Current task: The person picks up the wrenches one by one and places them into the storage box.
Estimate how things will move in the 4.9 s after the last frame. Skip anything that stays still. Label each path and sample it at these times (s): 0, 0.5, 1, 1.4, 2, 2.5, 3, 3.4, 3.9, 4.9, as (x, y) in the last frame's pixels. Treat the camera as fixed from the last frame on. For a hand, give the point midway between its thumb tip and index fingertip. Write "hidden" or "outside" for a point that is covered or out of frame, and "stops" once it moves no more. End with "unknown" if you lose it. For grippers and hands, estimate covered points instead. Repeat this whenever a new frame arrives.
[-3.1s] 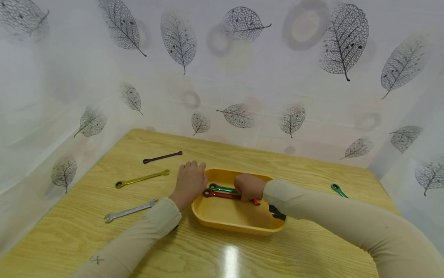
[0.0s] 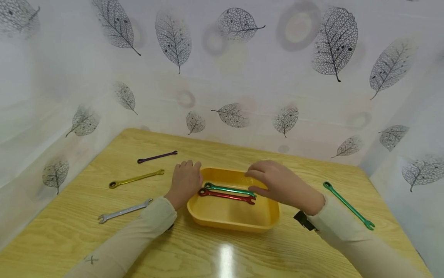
right hand: (247, 185) (260, 179) (291, 172) (314, 172) (336, 176) (341, 180) (346, 186) (346, 192) (346, 194) (346, 201)

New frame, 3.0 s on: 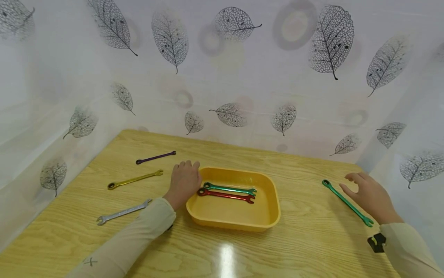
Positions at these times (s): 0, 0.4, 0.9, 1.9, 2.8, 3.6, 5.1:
right hand: (344, 184) (344, 190) (344, 192) (345, 199) (344, 202) (345, 203) (347, 205)

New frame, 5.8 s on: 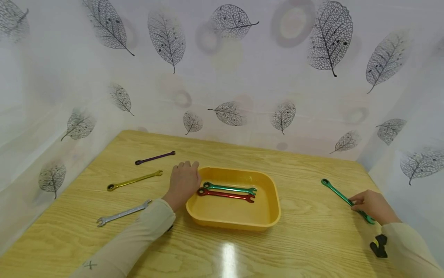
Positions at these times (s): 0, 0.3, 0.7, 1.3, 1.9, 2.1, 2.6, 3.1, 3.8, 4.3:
large green ratchet wrench: (347, 200) (347, 200) (347, 201) (346, 196) (346, 195) (346, 192) (344, 181) (335, 172) (322, 168) (314, 168)
right hand: (351, 206) (352, 206) (352, 205) (355, 201) (355, 200) (355, 198) (352, 187) (342, 178) (330, 174) (321, 174)

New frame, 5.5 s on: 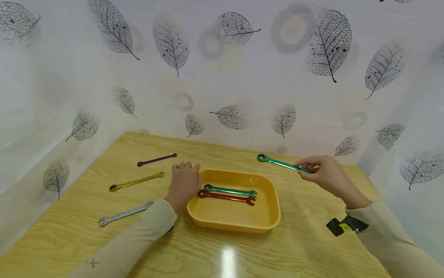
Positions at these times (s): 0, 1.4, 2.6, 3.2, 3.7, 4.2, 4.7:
large green ratchet wrench: (287, 165) (248, 176) (228, 184) (224, 188) (222, 191) (221, 193) (221, 194)
right hand: (298, 170) (260, 180) (239, 185) (232, 189) (229, 191) (226, 194) (227, 195)

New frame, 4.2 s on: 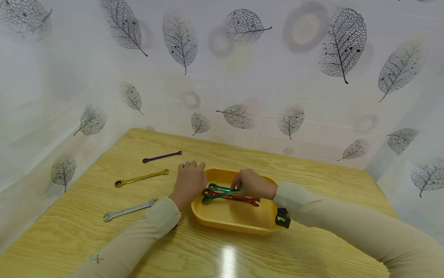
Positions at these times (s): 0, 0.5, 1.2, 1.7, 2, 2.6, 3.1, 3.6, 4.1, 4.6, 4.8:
large green ratchet wrench: (226, 193) (227, 194) (227, 197) (228, 199) (229, 199) (230, 201) (229, 203) stops
right hand: (232, 194) (232, 195) (234, 199) (234, 201) (234, 202) (236, 204) stops

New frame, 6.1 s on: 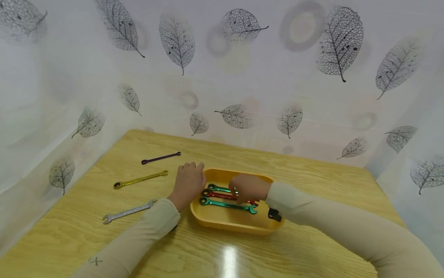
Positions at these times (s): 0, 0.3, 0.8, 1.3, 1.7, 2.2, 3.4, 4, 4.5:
right hand: (236, 202) (239, 197) (247, 184) (259, 176) (267, 170) (273, 168) (274, 180) (273, 178) (269, 178)

